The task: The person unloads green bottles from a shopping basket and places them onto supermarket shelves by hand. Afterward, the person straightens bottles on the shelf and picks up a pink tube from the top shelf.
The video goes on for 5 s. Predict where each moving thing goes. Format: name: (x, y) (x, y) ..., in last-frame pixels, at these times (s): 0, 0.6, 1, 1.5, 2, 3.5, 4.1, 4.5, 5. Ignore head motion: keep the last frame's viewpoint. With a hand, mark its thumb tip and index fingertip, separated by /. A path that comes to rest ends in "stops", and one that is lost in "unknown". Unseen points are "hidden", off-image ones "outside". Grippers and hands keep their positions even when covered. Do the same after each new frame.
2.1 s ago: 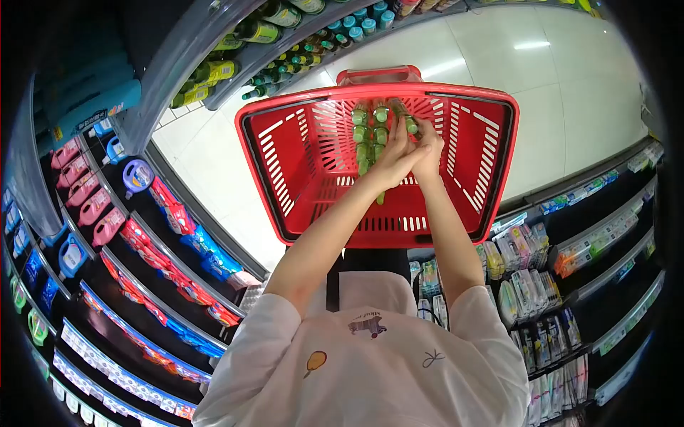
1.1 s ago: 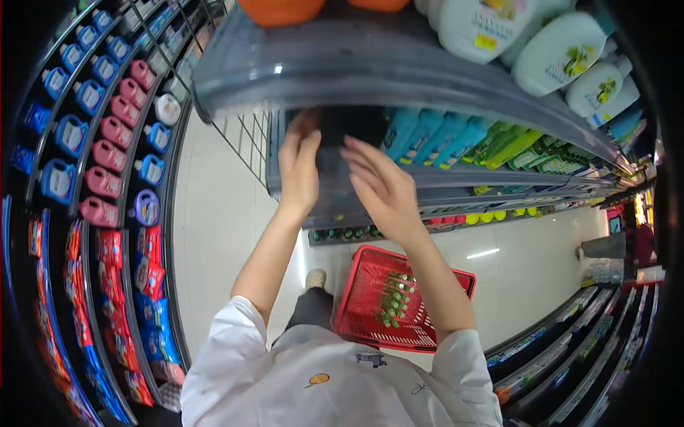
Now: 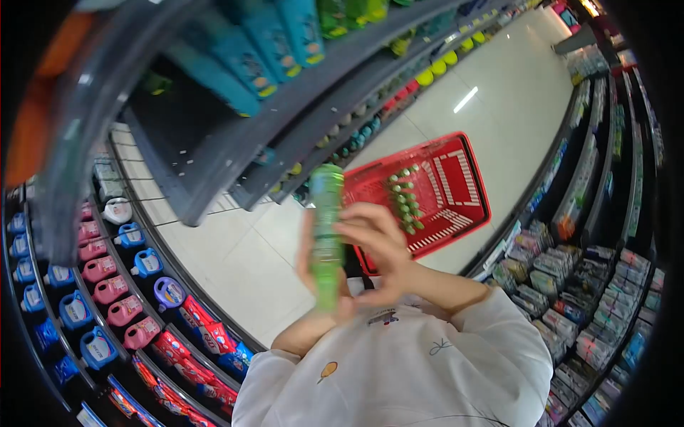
green bottle: (327, 235) (441, 194) (419, 181) (414, 182) hidden (417, 184) stops
green bottle: (156, 81) (156, 81) (156, 81) (156, 81) (156, 81) (307, 225) (453, 204) (422, 200) (419, 197)
left hand: (341, 279)/(320, 227) (448, 206)/(435, 194) (424, 181)/(419, 178) (418, 182)/(418, 182) (416, 202)/(390, 170) (317, 286)/(277, 237) (457, 222)/(442, 204) (424, 199)/(425, 198) (431, 201)/(418, 200)
right hand: (349, 300)/(340, 227) (447, 209)/(446, 192) (427, 189)/(424, 181) (421, 190)/(420, 179) (403, 197)/(398, 173) (317, 299)/(318, 246) (454, 218)/(453, 203) (425, 197)/(421, 196) (428, 196)/(427, 193)

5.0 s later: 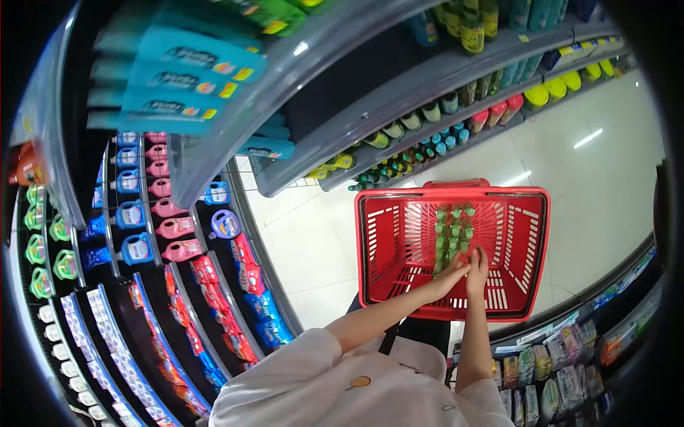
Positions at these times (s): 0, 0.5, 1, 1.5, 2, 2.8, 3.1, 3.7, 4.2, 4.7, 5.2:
blue bottle: (155, 124) (155, 124) (161, 104) (154, 108) (143, 109) hidden hidden hidden hidden hidden hidden
left hand: (468, 262)/(461, 250) (274, 257)/(280, 238) (181, 132)/(169, 114) (170, 136)/(165, 116) (152, 132)/(142, 116) (192, 33)/(196, 20) (193, 25)/(197, 10) (200, 24)/(202, 5) (195, 27)/(202, 12) (193, 48)/(198, 41) (307, 285)/(314, 269)
right hand: (475, 251)/(479, 245) (463, 285)/(477, 250) (175, 198)/(178, 158) (167, 128)/(182, 119) (154, 127)/(168, 108) (167, 203)/(163, 169) (195, 217)/(191, 186) (222, 241)/(224, 217) (241, 249)/(247, 225) (356, 308)/(362, 284) (468, 356)/(464, 344)

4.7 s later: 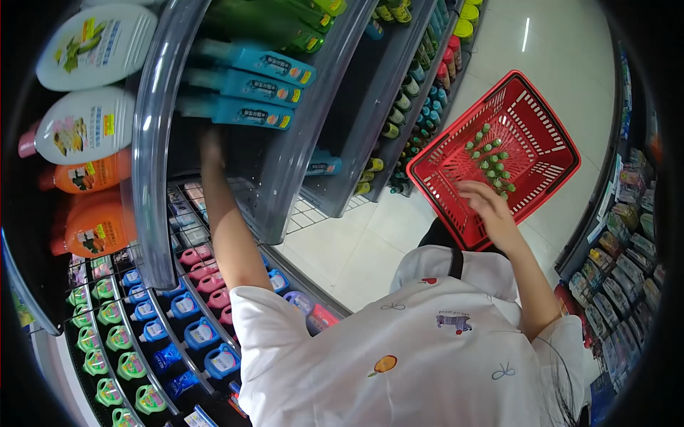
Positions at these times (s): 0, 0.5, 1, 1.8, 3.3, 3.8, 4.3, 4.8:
green bottle: (502, 195) (502, 195) (502, 195) (502, 195) (407, 243) (214, 208) (199, 183) (190, 167)
left hand: (217, 117)/(215, 116) (424, 225)/(422, 203) (499, 244)/(499, 230) (500, 203)/(497, 191) (430, 287)/(412, 252) (221, 214)/(199, 209) (207, 183)/(187, 187) (208, 166)/(196, 187)
right hand: (472, 202)/(461, 187) (570, 237)/(560, 235) (566, 233)/(565, 235) (514, 201)/(511, 197) (437, 261)/(424, 256) (214, 222)/(202, 215) (198, 191)/(192, 183) (198, 172)/(195, 153)

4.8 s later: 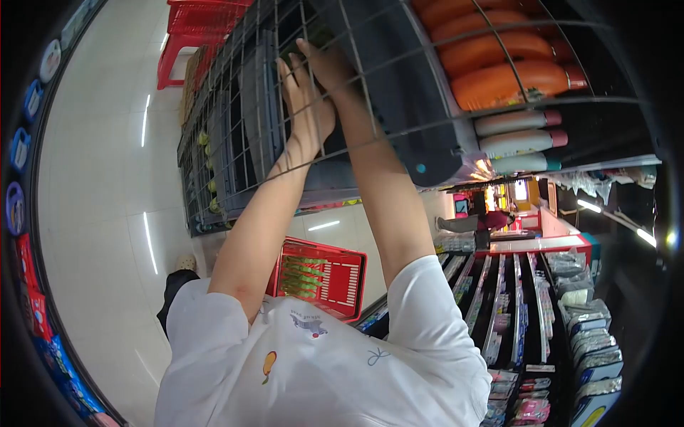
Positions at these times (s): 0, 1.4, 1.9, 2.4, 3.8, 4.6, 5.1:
green bottle: (317, 45) (315, 59) (315, 59) (315, 59) hidden hidden hidden
green bottle: (306, 302) (306, 302) (306, 302) (326, 309) hidden (322, 76) (322, 76)
left hand: (330, 85)/(299, 53) (318, 318)/(321, 304) (291, 308)/(290, 299) (322, 312)/(323, 304) (354, 109)/(357, 102) (365, 211)/(371, 177) (307, 302)/(304, 293)
right hand: (299, 48)/(322, 48) (335, 302)/(338, 293) (309, 307)/(305, 299) (329, 312)/(324, 302) (321, 76)/(327, 58) (378, 231)/(395, 203) (340, 304)/(331, 298)

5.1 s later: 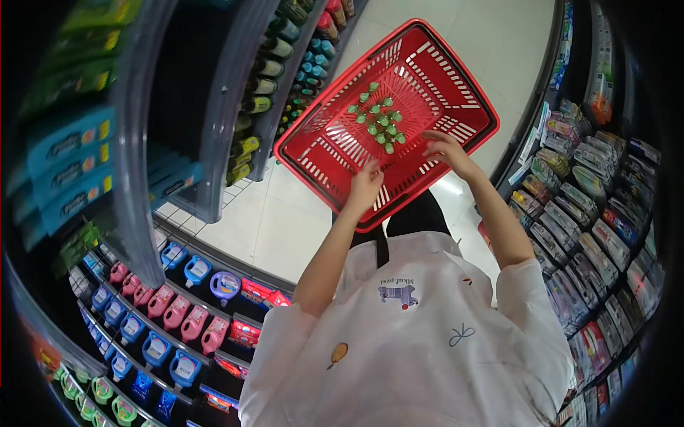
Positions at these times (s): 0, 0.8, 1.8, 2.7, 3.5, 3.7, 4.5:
green bottle: (389, 147) (387, 167) hidden (83, 248) (83, 248) (83, 248) hidden
green bottle: (400, 138) (400, 138) (400, 138) (400, 138) (402, 147) (384, 180) hidden
left hand: (381, 174)/(375, 159) (386, 172)/(379, 159) (101, 257)/(87, 254) (301, 240)/(289, 216) (402, 153)/(395, 140) (381, 195)/(370, 172) (110, 280)/(98, 277)
right hand: (431, 143)/(422, 133) (393, 170)/(388, 156) (87, 268)/(76, 269) (335, 201)/(321, 171) (406, 147)/(397, 137) (399, 182)/(381, 163) (92, 273)/(86, 263)

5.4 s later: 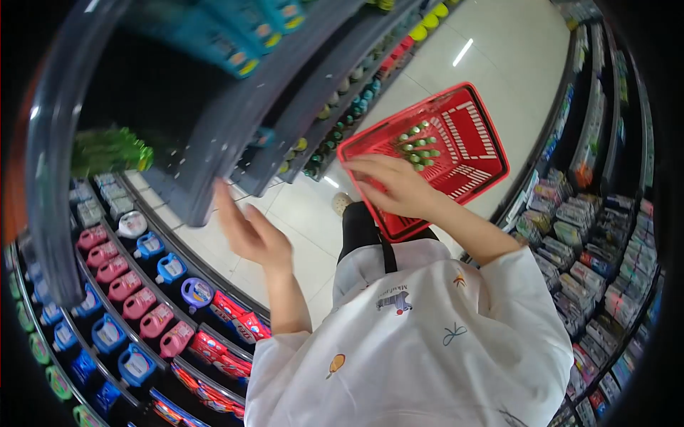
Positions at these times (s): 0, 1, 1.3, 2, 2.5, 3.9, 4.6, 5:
green bottle: hidden (417, 171) (421, 175) (229, 235) (134, 184) (123, 160) stops
green bottle: (427, 162) (427, 162) (427, 162) (427, 162) (427, 162) (427, 162) (427, 170) (422, 195)
left hand: (247, 204)/(221, 185) (414, 173)/(408, 168) (415, 181)/(413, 170) (217, 230)/(195, 210) (145, 207)/(122, 189) (397, 174)/(396, 155) (424, 174)/(421, 160) (402, 217)/(402, 188)
right hand: (362, 185)/(345, 165) (415, 180)/(415, 180) (418, 183)/(418, 179) (242, 224)/(215, 195) (144, 196)/(134, 175) (454, 171)/(457, 162) (426, 177)/(424, 167) (428, 198)/(416, 174)

